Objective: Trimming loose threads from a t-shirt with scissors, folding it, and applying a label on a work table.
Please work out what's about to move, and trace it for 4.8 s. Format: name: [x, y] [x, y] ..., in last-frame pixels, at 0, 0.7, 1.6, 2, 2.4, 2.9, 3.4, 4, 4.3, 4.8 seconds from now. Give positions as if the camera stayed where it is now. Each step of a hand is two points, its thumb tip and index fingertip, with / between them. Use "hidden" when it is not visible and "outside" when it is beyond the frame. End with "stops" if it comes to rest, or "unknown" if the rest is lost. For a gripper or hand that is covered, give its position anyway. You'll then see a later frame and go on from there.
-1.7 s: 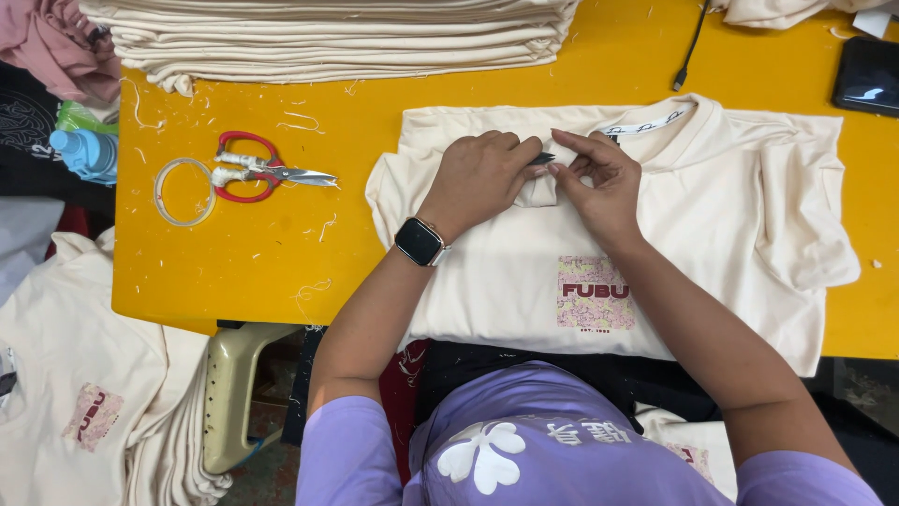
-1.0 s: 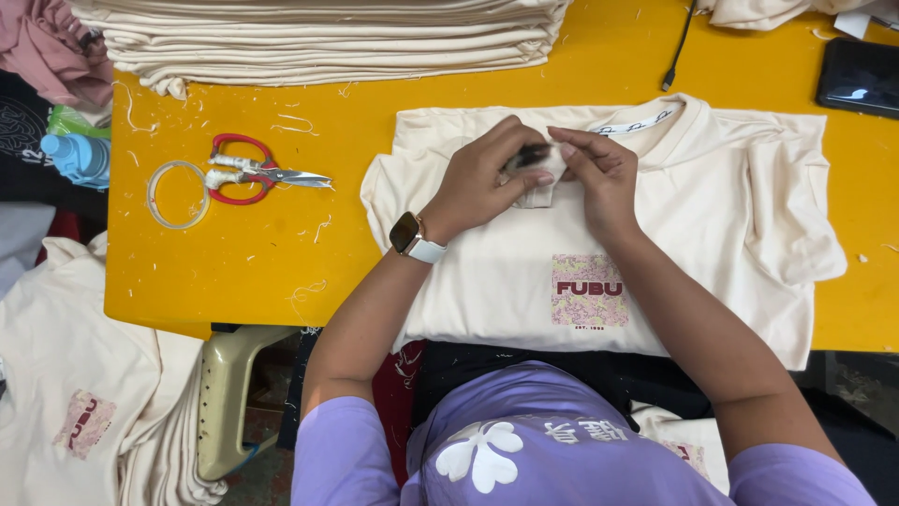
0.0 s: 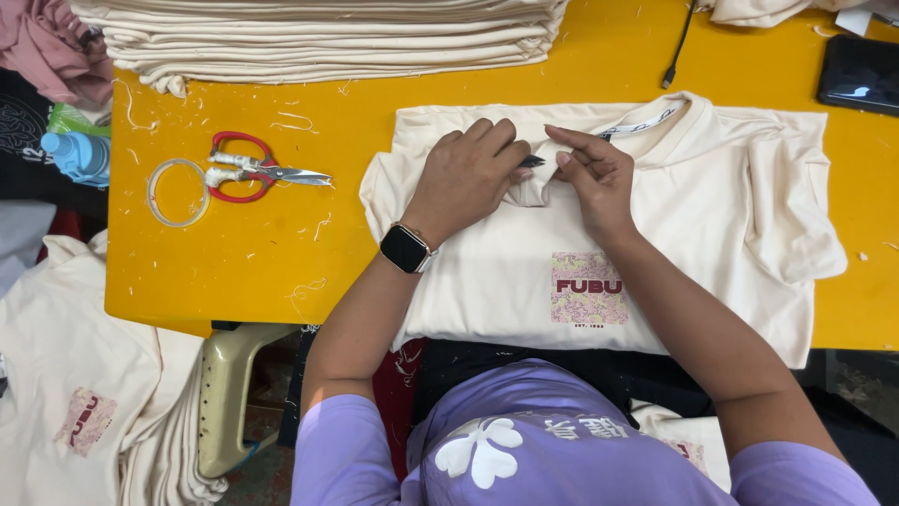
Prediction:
cream FUBU t-shirt: [604, 232] [596, 232] [592, 248] [593, 247] [595, 249] [593, 248] [603, 259] [596, 256] stops
small black thread snips: [525, 162] [534, 150] [471, 283] [477, 289] [482, 291] [446, 278] [442, 301] [438, 246] [446, 252] [458, 253]
left hand: [531, 169]/[525, 151] [533, 178]/[522, 150] [471, 287]/[466, 277] [473, 291]/[471, 277] [471, 292]/[479, 270] [448, 282]/[456, 265] [439, 300]/[446, 285] [458, 269]/[464, 243] [465, 250]/[468, 241] [475, 253]/[466, 258]
right hand: [564, 154]/[556, 128] [675, 111]/[696, 74] [709, 285]/[761, 286] [707, 285]/[757, 286] [707, 285]/[753, 290] [723, 301]/[758, 294] [735, 304]/[762, 304] [747, 278]/[754, 255] [757, 260]/[759, 257] [729, 303]/[751, 259]

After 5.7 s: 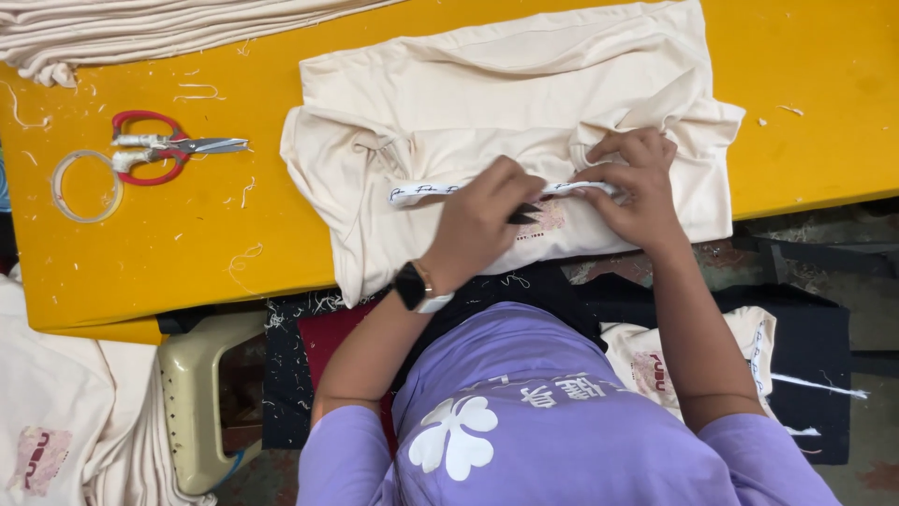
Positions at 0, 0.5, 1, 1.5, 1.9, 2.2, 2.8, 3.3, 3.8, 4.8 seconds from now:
small black thread snips: [518, 214] [557, 202] [536, 184] [555, 204] [535, 184] [546, 193] [548, 193] [555, 192] [558, 196] [547, 198]
left hand: [525, 191]/[538, 183] [545, 180]/[556, 174] [553, 180]/[541, 164] [543, 183]/[552, 179] [541, 196]/[536, 175] [549, 204]/[546, 189] [552, 199]/[549, 190] [556, 199]/[554, 190] [558, 198]/[559, 192] [549, 208]/[545, 187]
right hand: [571, 189]/[579, 182] [564, 201]/[574, 201] [565, 205]/[572, 204] [564, 205]/[570, 203] [567, 205]/[568, 202] [564, 206]/[566, 201] [565, 205]/[564, 199] [566, 207]/[566, 202] [567, 208]/[570, 203] [561, 212]/[571, 209]

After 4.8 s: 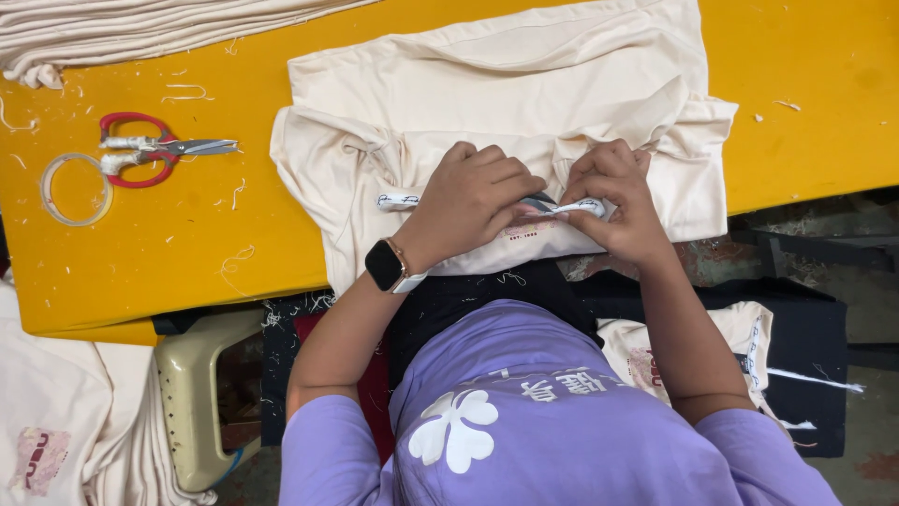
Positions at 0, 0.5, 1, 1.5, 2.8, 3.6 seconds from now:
small black thread snips: [538, 201] [543, 200] [550, 202] [552, 200] [543, 253] [493, 90]
left hand: [540, 211]/[536, 189] [550, 202]/[539, 192] [558, 208]/[549, 190] [559, 207]/[550, 188] [537, 206]/[546, 203] [506, 61]/[485, 77]
right hand: [553, 213]/[563, 210] [554, 218]/[563, 213] [555, 215]/[566, 211] [555, 215]/[567, 212] [614, 95]/[629, 97] [587, 178]/[559, 154]

